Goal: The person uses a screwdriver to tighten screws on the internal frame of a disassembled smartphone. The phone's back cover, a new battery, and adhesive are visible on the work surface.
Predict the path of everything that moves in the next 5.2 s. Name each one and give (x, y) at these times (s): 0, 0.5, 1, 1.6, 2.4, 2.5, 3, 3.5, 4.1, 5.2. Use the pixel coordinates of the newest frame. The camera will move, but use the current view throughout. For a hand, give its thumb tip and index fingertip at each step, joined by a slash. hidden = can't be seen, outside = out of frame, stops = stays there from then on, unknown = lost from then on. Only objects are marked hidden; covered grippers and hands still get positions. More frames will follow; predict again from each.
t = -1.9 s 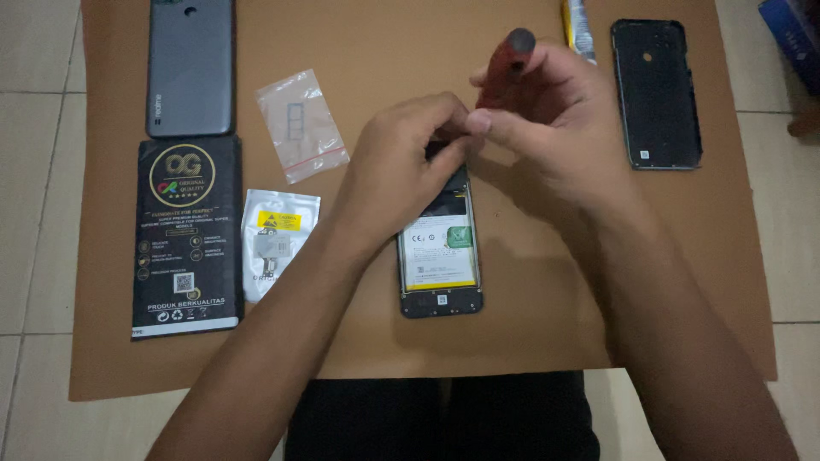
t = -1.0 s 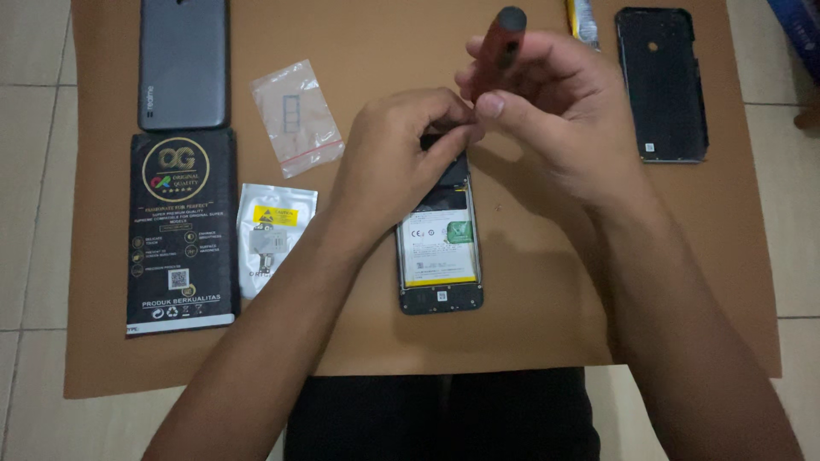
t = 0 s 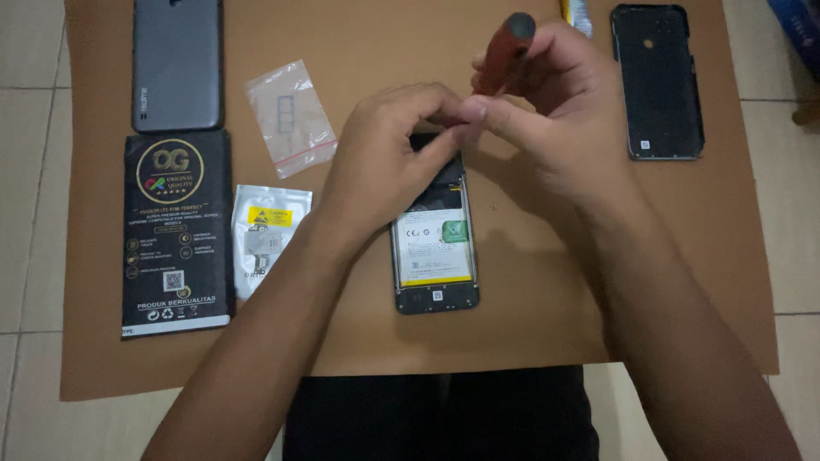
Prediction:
red-handled screwdriver: (500, 67) (515, 71) (502, 69) (508, 65) (498, 61) (497, 63) (499, 63) (498, 58) (502, 63) (634, 51)
left hand: (468, 130)/(462, 121) (465, 130)/(460, 120) (463, 130)/(451, 114) (466, 131)/(466, 121) (465, 128)/(456, 122) (464, 127)/(461, 121) (465, 129)/(462, 122) (468, 128)/(462, 121) (473, 129)/(470, 114) (431, 144)/(445, 143)
right hand: (476, 106)/(499, 62) (470, 104)/(488, 68) (470, 101)/(472, 56) (474, 99)/(500, 58) (482, 104)/(486, 62) (483, 98)/(486, 58) (478, 99)/(481, 56) (482, 94)/(495, 54) (477, 95)/(498, 61) (633, 26)/(638, 30)

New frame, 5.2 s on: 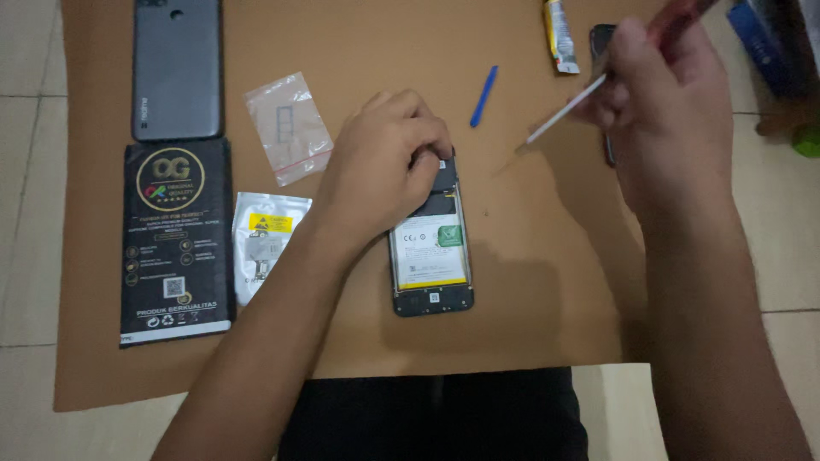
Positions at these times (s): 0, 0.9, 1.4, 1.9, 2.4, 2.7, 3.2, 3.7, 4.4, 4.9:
red-handled screwdriver: (621, 67) (604, 176) (562, 171) (552, 171) (560, 197) (558, 188) (515, 116) (469, 113) (409, 98) (398, 89)
left hand: (427, 152)/(441, 152) (430, 222)/(442, 202) (443, 218)/(452, 202) (424, 211)/(432, 210) (410, 211)/(409, 209) (419, 214)/(418, 202) (368, 215)/(379, 191) (378, 231)/(386, 188) (375, 178)/(370, 142) (390, 149)/(387, 138)
right hand: (620, 43)/(625, 47) (614, 159)/(618, 157) (581, 157)/(578, 155) (570, 157)/(567, 147) (527, 189)/(560, 181) (530, 181)/(563, 168) (479, 130)/(501, 114) (434, 120)/(453, 107) (367, 134)/(396, 110) (397, 127)/(375, 63)

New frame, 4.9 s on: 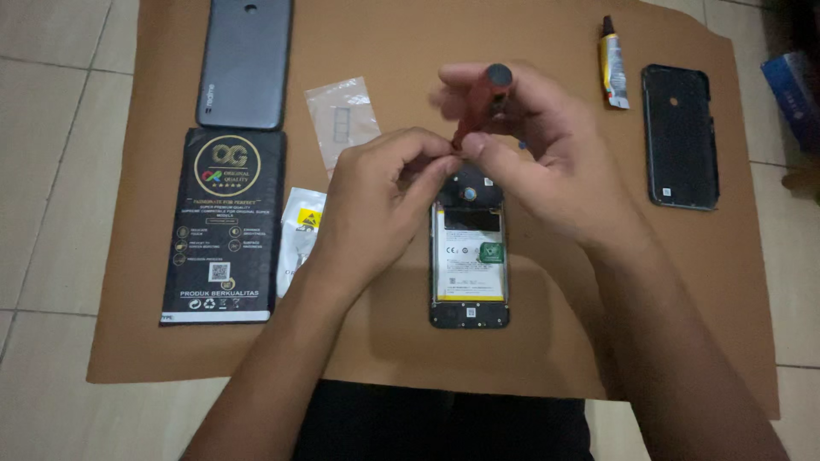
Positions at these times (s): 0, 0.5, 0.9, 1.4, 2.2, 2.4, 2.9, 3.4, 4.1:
red-handled screwdriver: (477, 109) (464, 113) (461, 111) (471, 115) (470, 127) (464, 123) (469, 124) (466, 127) (465, 137)
right hand: (470, 145)/(458, 82) (456, 155)/(451, 100) (466, 153)/(454, 93) (457, 156)/(452, 97) (445, 167)/(452, 113) (466, 161)/(460, 104) (458, 158)/(456, 104) (458, 162)/(454, 107) (453, 170)/(454, 129)

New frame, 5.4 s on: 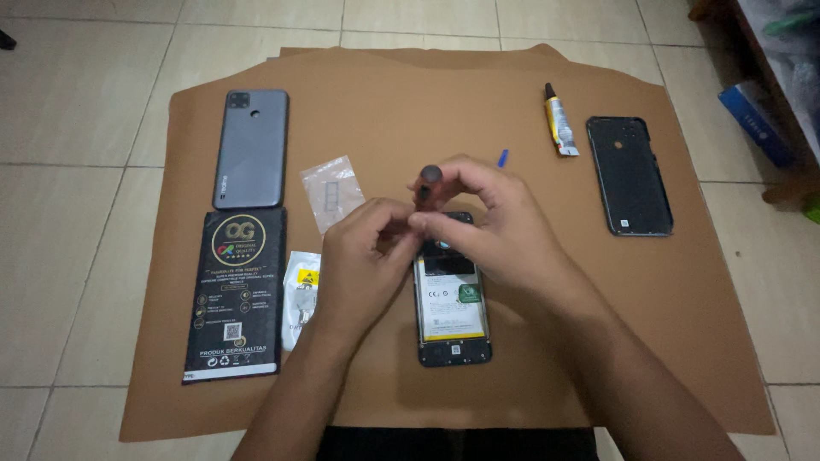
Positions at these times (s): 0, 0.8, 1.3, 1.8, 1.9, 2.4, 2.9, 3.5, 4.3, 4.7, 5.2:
red-handled screwdriver: (427, 192) (421, 190) (422, 187) (421, 186) (421, 184) (424, 186) (508, 167) (583, 216) stops
left hand: (423, 227)/(414, 218) (423, 223)/(419, 217) (420, 223)/(415, 218) (422, 223)/(415, 219) (420, 221)/(415, 217) (419, 222)/(419, 215) (407, 230)/(423, 215) (381, 242)/(400, 228) (425, 275)/(438, 242) (448, 270)/(461, 230) (426, 285)/(439, 241)
right hand: (419, 225)/(420, 197) (425, 215)/(413, 179) (426, 211)/(410, 170) (425, 213)/(417, 171) (426, 209)/(417, 170) (426, 213)/(413, 169) (492, 177)/(503, 148) (591, 202)/(593, 191) stops

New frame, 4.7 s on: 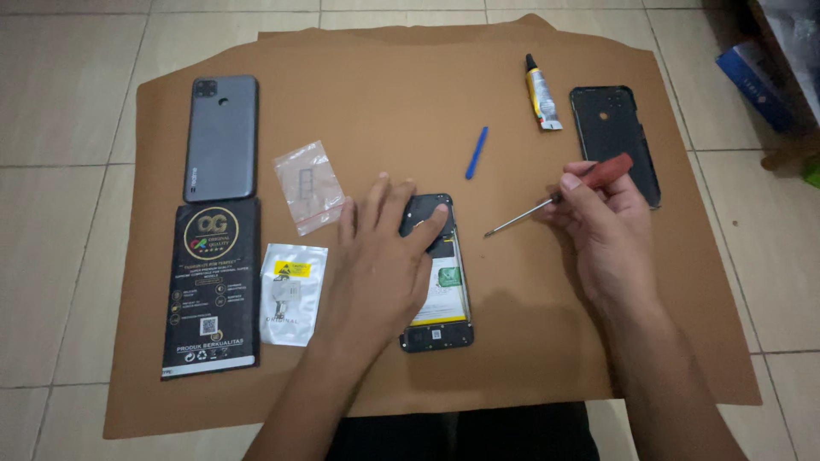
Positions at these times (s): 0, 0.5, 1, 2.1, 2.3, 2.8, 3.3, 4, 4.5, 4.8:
left hand: (427, 255)/(438, 213) (405, 272)/(416, 226) (405, 271)/(416, 224) (429, 332)/(438, 266) (431, 333)/(438, 267) (442, 310)/(440, 260) (443, 296)/(442, 249) (483, 259)/(481, 241) (479, 261)/(474, 248) (490, 262)/(485, 253)
right hand: (572, 179)/(573, 166) (571, 180)/(572, 167) (570, 182)/(573, 170) (564, 183)/(570, 169) (561, 183)/(569, 170) (553, 184)/(561, 169) (558, 182)/(562, 171) (569, 177)/(569, 170) stops

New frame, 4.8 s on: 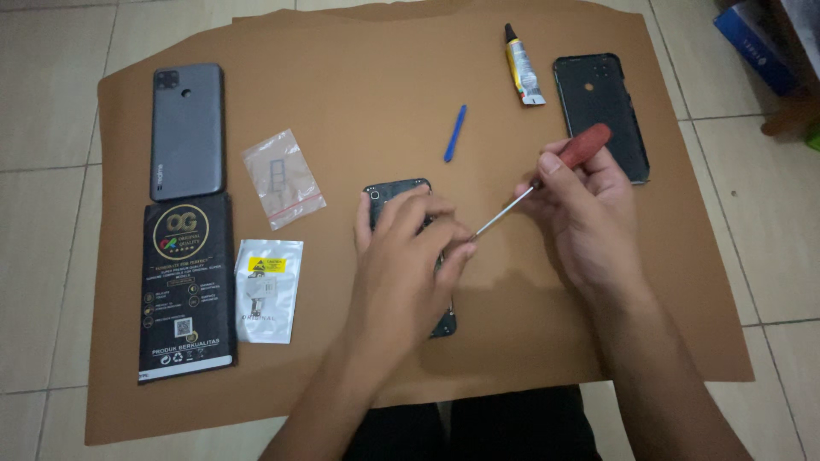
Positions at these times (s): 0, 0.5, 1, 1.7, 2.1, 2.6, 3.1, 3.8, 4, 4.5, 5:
red-handled screwdriver: (543, 178) (530, 186) (546, 179) (496, 216) (481, 226) (482, 231) (472, 256) (479, 246) stops
left hand: (470, 250)/(465, 241) (395, 265)/(385, 256) (368, 269)/(374, 248) (391, 285)/(380, 279) stops
right hand: (551, 161)/(549, 151) (540, 172)/(540, 158) (552, 162)/(559, 147) (503, 204)/(508, 185) (486, 217)/(494, 197) (477, 227)/(492, 205) (453, 267)/(471, 232) (471, 249)/(484, 223) (472, 249)/(487, 223) (479, 243)/(493, 216) (471, 249)/(487, 222)

